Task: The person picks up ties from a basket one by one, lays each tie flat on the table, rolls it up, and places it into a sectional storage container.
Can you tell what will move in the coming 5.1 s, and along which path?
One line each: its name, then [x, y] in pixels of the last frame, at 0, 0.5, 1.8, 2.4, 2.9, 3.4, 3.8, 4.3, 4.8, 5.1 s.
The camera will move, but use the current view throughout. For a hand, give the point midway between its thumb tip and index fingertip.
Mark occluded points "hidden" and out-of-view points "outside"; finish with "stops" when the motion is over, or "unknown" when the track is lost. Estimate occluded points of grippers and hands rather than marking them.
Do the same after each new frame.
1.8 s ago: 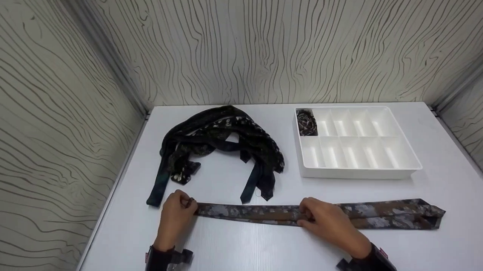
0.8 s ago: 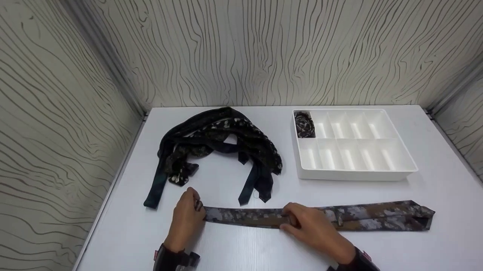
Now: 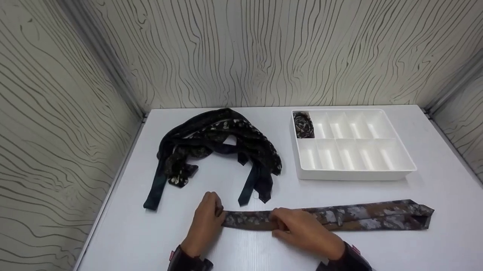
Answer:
brown and grey floral tie: [321, 218] [324, 218] [330, 219] [329, 218] [331, 218] [332, 219] stops
left hand: [228, 215] [230, 224] [249, 228] [245, 229] [252, 229] [257, 231] [261, 232] stops
right hand: [278, 232] [266, 228] [247, 227] [250, 227] [254, 230] [257, 231] [260, 233] [266, 234] stops

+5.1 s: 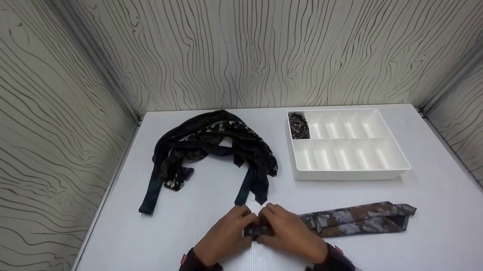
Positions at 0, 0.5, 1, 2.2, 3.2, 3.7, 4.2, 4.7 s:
brown and grey floral tie: [328, 223] [328, 224] [325, 225] [320, 225] [313, 219] [314, 219] [313, 217] [271, 228]
left hand: [262, 235] [269, 237] [268, 238] [273, 237] [269, 234] [269, 235] [275, 235] [276, 235]
right hand: [264, 235] [266, 237] [267, 239] [271, 237] [269, 236] [270, 237] [275, 235] [277, 237]

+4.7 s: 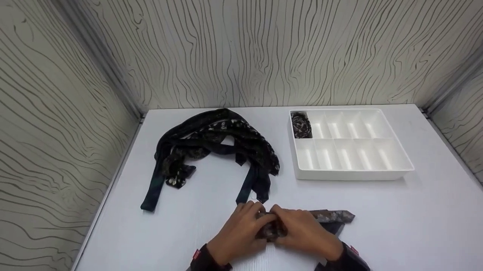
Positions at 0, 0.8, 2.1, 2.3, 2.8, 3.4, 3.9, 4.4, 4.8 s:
brown and grey floral tie: [272, 227] [271, 228] [274, 226] [275, 228] [273, 229] [272, 226] [268, 217] [267, 205] [268, 211]
left hand: [276, 234] [276, 235] [280, 235] [280, 235] [278, 236] [277, 222] [275, 213] [277, 206] [279, 217]
right hand: [278, 236] [276, 233] [279, 234] [280, 236] [277, 235] [278, 231] [275, 223] [282, 210] [287, 208]

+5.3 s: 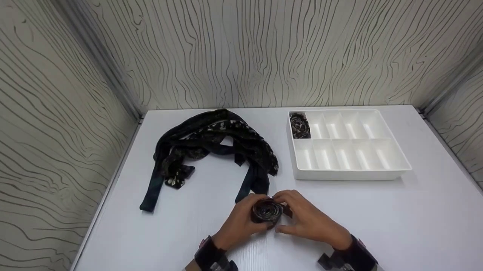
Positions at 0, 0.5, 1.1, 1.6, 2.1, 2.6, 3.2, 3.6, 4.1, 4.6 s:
brown and grey floral tie: [267, 212] [268, 214] [274, 206] [302, 155] [320, 122] [322, 120] [318, 117] stops
left hand: [277, 217] [274, 221] [265, 199] [273, 174] [294, 167] [304, 165] stops
right hand: [281, 221] [274, 223] [278, 212] [308, 159] [328, 128] [329, 126] [325, 124] [327, 123] [326, 123] [324, 126]

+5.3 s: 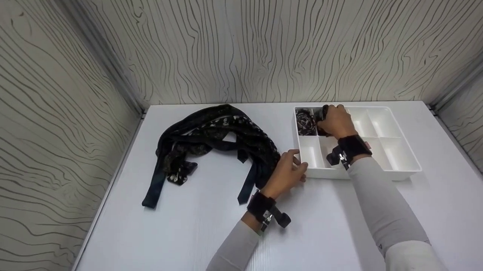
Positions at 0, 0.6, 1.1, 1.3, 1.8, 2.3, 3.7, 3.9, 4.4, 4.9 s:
dark teal striped tie: [201, 139] [201, 139] [201, 139] [201, 139] [212, 143] [216, 149] [303, 182] [303, 195] [296, 198] [299, 198]
left hand: [309, 164] [310, 164] [307, 167] [288, 167] [219, 156] [209, 156] [195, 165] [195, 182] [187, 191] [187, 195]
right hand: [330, 124] [328, 132] [331, 134] [328, 130] [264, 173] [269, 179] [426, 195] [431, 198] [417, 195] [344, 199]

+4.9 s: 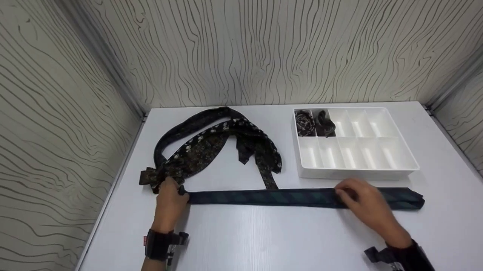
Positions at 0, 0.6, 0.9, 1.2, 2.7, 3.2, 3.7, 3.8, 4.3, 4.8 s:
dark teal striped tie: [298, 197] [296, 198] [296, 197] [297, 197] [322, 198] [324, 199] [328, 198] [328, 199] [330, 198] [332, 198]
left hand: [189, 196] [199, 195] [212, 194] [216, 194] [239, 205] [248, 206] [256, 210] [256, 208] [261, 207] [266, 207]
right hand: [343, 198] [307, 209] [306, 208] [306, 208] [243, 208] [248, 209] [257, 210] [258, 209] [261, 207] [266, 209]

